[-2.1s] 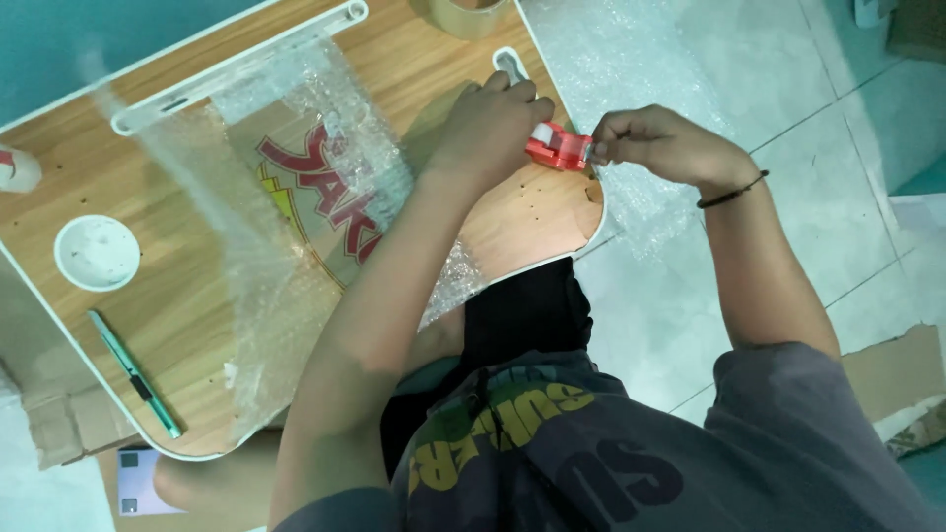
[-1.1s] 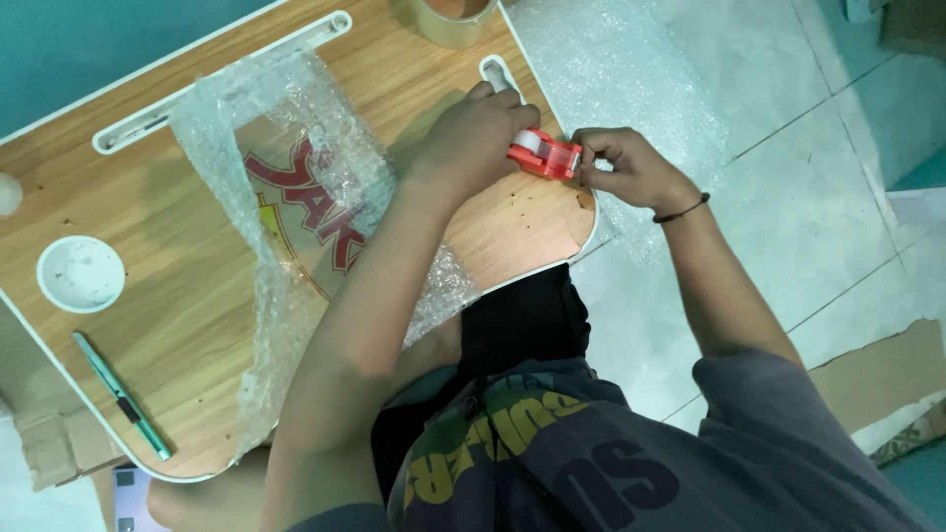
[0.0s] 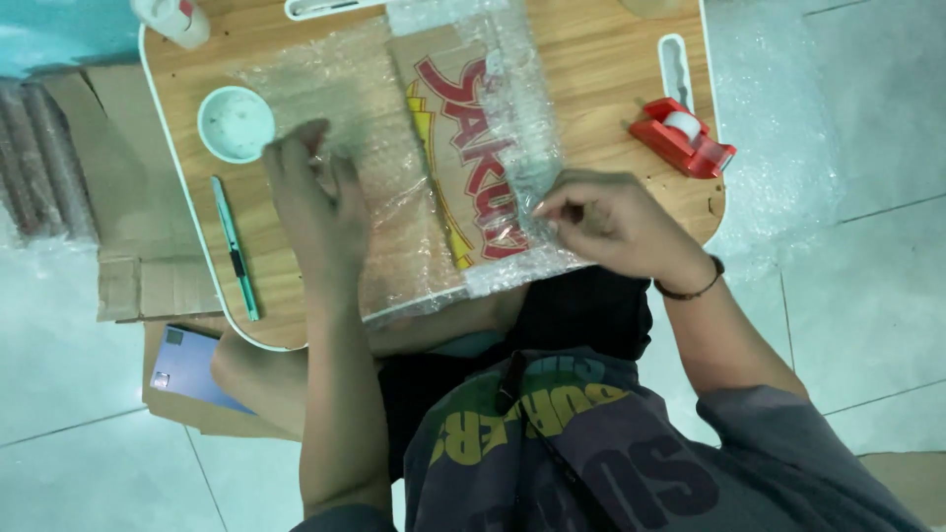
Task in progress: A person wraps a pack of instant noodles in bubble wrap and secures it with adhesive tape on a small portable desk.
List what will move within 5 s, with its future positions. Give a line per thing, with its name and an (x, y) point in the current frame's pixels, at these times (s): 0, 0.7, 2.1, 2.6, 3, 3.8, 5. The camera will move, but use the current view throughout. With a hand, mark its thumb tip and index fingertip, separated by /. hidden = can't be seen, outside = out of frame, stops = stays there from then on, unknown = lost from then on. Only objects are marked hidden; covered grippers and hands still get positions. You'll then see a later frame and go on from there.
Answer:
bubble wrap sheet: (414, 163) (414, 163) (405, 171) (403, 170) (408, 165) (404, 175) (468, 168)
small piece of clear tape: (538, 210) (514, 244) (490, 224) hidden hidden hidden hidden
left hand: (346, 167)/(337, 127) (515, 249)/(506, 246) (483, 250)/(490, 224) (453, 219)/(409, 168) (447, 204)/(402, 134) (434, 205)/(401, 136) (457, 236)/(494, 211)
right hand: (550, 228)/(543, 224) (548, 251)/(533, 240) (512, 236)/(497, 177) (518, 194)/(498, 149) (498, 158)/(488, 86) (495, 161)/(487, 86) (551, 205)/(526, 199)

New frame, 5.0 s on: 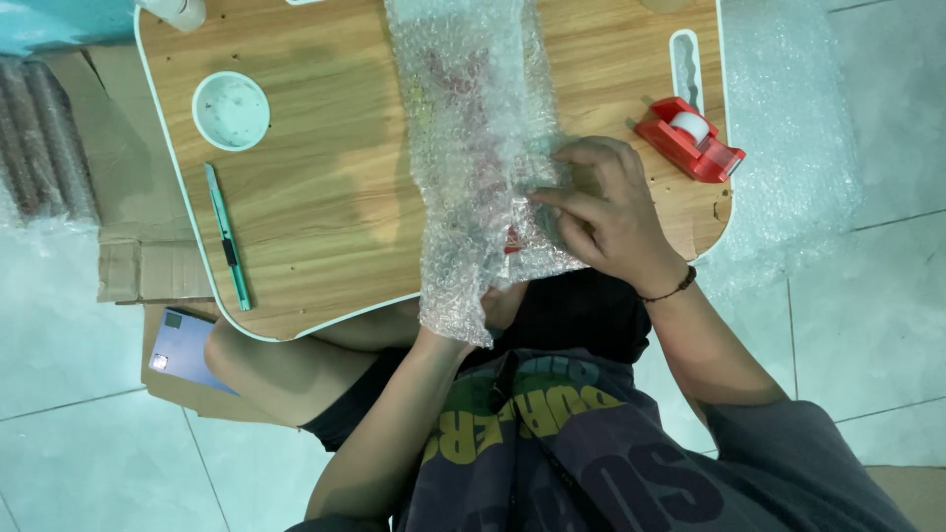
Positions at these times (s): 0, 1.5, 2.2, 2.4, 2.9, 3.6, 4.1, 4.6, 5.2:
flat cardboard pack with red lettering: (473, 140) (479, 137) (476, 135) (473, 134) (479, 138) (483, 137) (488, 142) (485, 149) (522, 114)
bubble wrap sheet: (473, 160) (477, 157) (473, 155) (470, 154) (477, 154) (481, 152) (475, 151) (471, 153) (434, 133)
left hand: (459, 229)/(498, 204) (428, 275)/(441, 252) (436, 272)/(440, 251) (440, 267)/(442, 247) (438, 256)/(435, 239) (480, 200)/(465, 183) (471, 192)/(466, 196) (477, 194)/(464, 191) (410, 179)/(379, 126)
right hand: (557, 202)/(531, 194) (519, 221)/(533, 201) (513, 226)/(517, 199) (514, 225)/(516, 198) (513, 229)/(512, 188) (511, 233)/(506, 193) (500, 249)/(500, 178) (490, 249)/(488, 186) (690, 190)/(745, 134)

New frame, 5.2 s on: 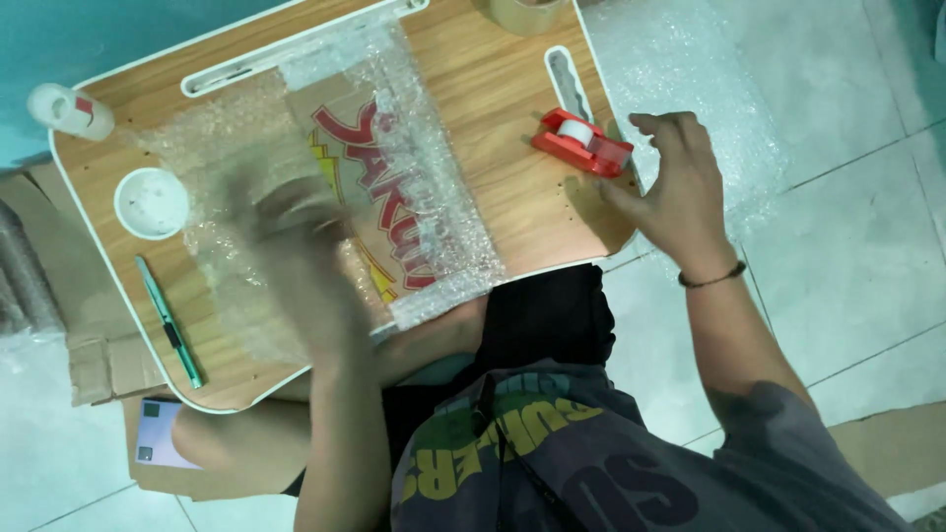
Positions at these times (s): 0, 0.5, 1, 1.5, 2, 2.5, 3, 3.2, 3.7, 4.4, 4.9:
red tape dispenser: (582, 143) (587, 140) (588, 137) (591, 139) (587, 140) (582, 137) (579, 134) (577, 135) (598, 102) (567, 107) (567, 107)
small piece of clear tape: hidden hidden hidden hidden hidden (616, 159) (618, 180) (583, 187) (484, 206) (314, 239) (305, 215)
left hand: (303, 230)/(271, 188) (547, 137)/(567, 107) (550, 117)/(559, 106) (544, 125)/(558, 106) (540, 129)/(558, 108) (540, 136)/(559, 112) (539, 132)/(559, 106) (539, 134)/(567, 104) (443, 182)/(438, 116) (263, 264)/(269, 215) (312, 225)/(309, 217)
right hand: (596, 183)/(629, 123) (621, 121)/(607, 143) (633, 137)/(629, 157) (636, 158)/(634, 171) (617, 167)/(640, 174) (618, 165)/(634, 169) (618, 189)/(628, 188) (606, 187)/(644, 138) (593, 154)/(659, 102) (369, 272)/(328, 239) (356, 262)/(310, 218)

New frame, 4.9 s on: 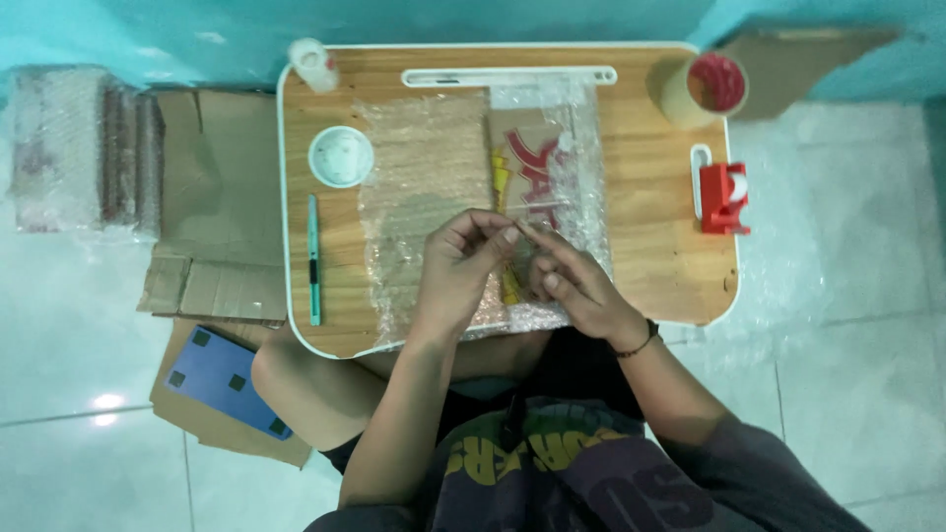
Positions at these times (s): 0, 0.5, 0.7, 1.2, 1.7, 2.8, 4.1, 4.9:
flat cardboard pack with red lettering: (544, 195) (544, 195) (547, 230) (546, 230) (547, 226) (541, 229) (556, 220) (555, 222)
bubble wrap sheet: (485, 201) (485, 201) (501, 226) (500, 226) (500, 222) (499, 226) (506, 221) (553, 220)
small piece of clear tape: (514, 225) (514, 201) (519, 169) (540, 157) (550, 154) hidden hidden hidden
left hand: (517, 234)/(510, 227) (515, 207)/(518, 204) (515, 181)/(524, 176) (536, 160)/(535, 161) (550, 158)/(533, 162) (501, 165)/(500, 162) (404, 267)/(378, 206) (641, 270)/(663, 242)
right hand: (545, 276)/(518, 229) (600, 214)/(599, 194) (570, 196)/(577, 136) (550, 201)/(555, 133) (548, 199)/(552, 131) (552, 187)/(571, 117) (576, 235)/(613, 173) (604, 205)/(610, 215)

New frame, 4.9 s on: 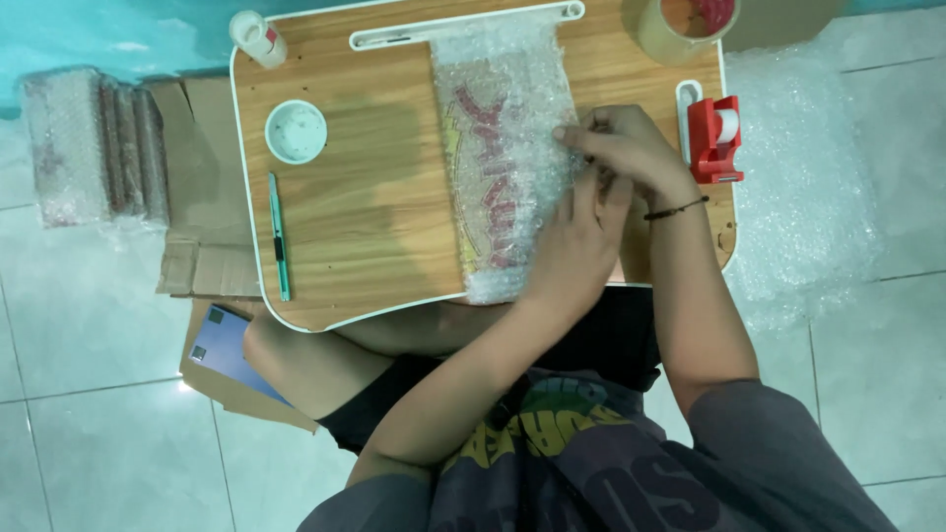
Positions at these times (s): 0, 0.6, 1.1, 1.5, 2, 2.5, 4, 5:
red tape dispenser: (715, 140) (715, 140) (715, 140) (715, 140) (715, 140) (715, 140) (730, 134) (653, 228)
flat cardboard pack with red lettering: (506, 166) (480, 152) (473, 194) (475, 206) (460, 123) (463, 117) (482, 124) (482, 124)
bubble wrap sheet: (506, 163) (483, 155) (477, 199) (479, 210) (463, 127) (465, 123) (482, 129) (482, 129)
left hand: (603, 210)/(622, 175) (509, 303)/(483, 278) (436, 267)/(439, 241) (426, 285)/(435, 261) (414, 214)/(428, 206) (404, 223)/(414, 208) (513, 191)/(504, 137) (634, 242)/(642, 204)
right hand: (566, 138)/(579, 149) (524, 202)/(532, 207) (531, 275)/(511, 286) (537, 263)/(523, 235) (533, 156)/(534, 160) (528, 176)/(538, 163) (710, 174)/(797, 128) (681, 230)/(692, 234)

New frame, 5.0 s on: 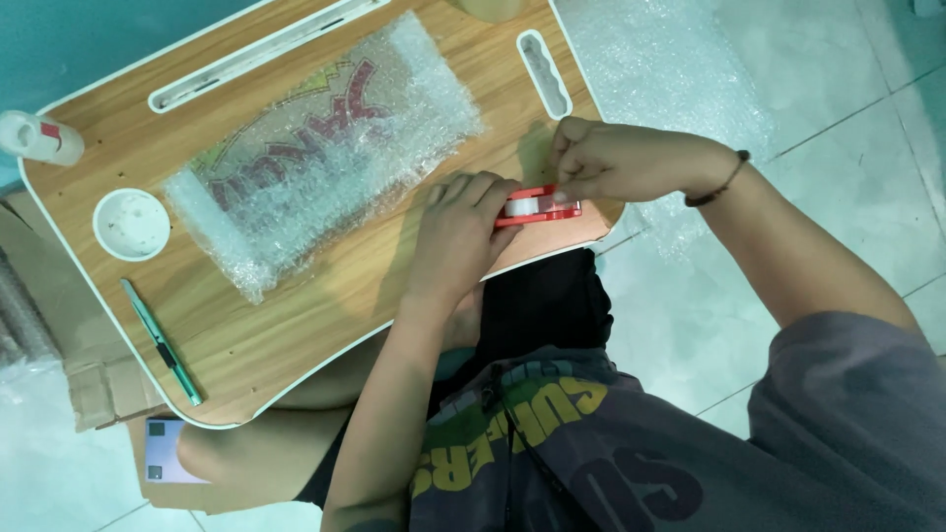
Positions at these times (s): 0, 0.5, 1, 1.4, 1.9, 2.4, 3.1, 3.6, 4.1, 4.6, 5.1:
red tape dispenser: (538, 205) (532, 203) (528, 202) (522, 206) (564, 113) (535, 64) stops
bubble wrap sheet: (322, 158) (322, 158) (322, 158) (322, 158) (322, 158) (322, 158) (322, 158) (340, 150) (324, 153) stops
small piece of clear tape: hidden hidden (576, 201) hidden hidden hidden (424, 280) (333, 263) (411, 253) (423, 218) (427, 218)
left hand: (526, 223)/(520, 185) (519, 222)/(515, 182) (513, 224)/(513, 184) (507, 227)/(506, 185) (501, 287)/(486, 244) (474, 348)/(481, 330) (437, 292)/(441, 306) (334, 265)/(310, 259) (407, 264)/(417, 255) (430, 239)/(432, 218) (436, 235)/(438, 216)
right hand: (562, 200)/(579, 199) (587, 193)/(607, 210) (574, 208)/(599, 208) (576, 228)/(590, 172) (570, 157)/(635, 90) (577, 122)/(609, 83) (457, 294)/(430, 271) (446, 137)/(439, 59) (455, 170)/(450, 128) (448, 175)/(423, 167) (418, 188)/(412, 152)

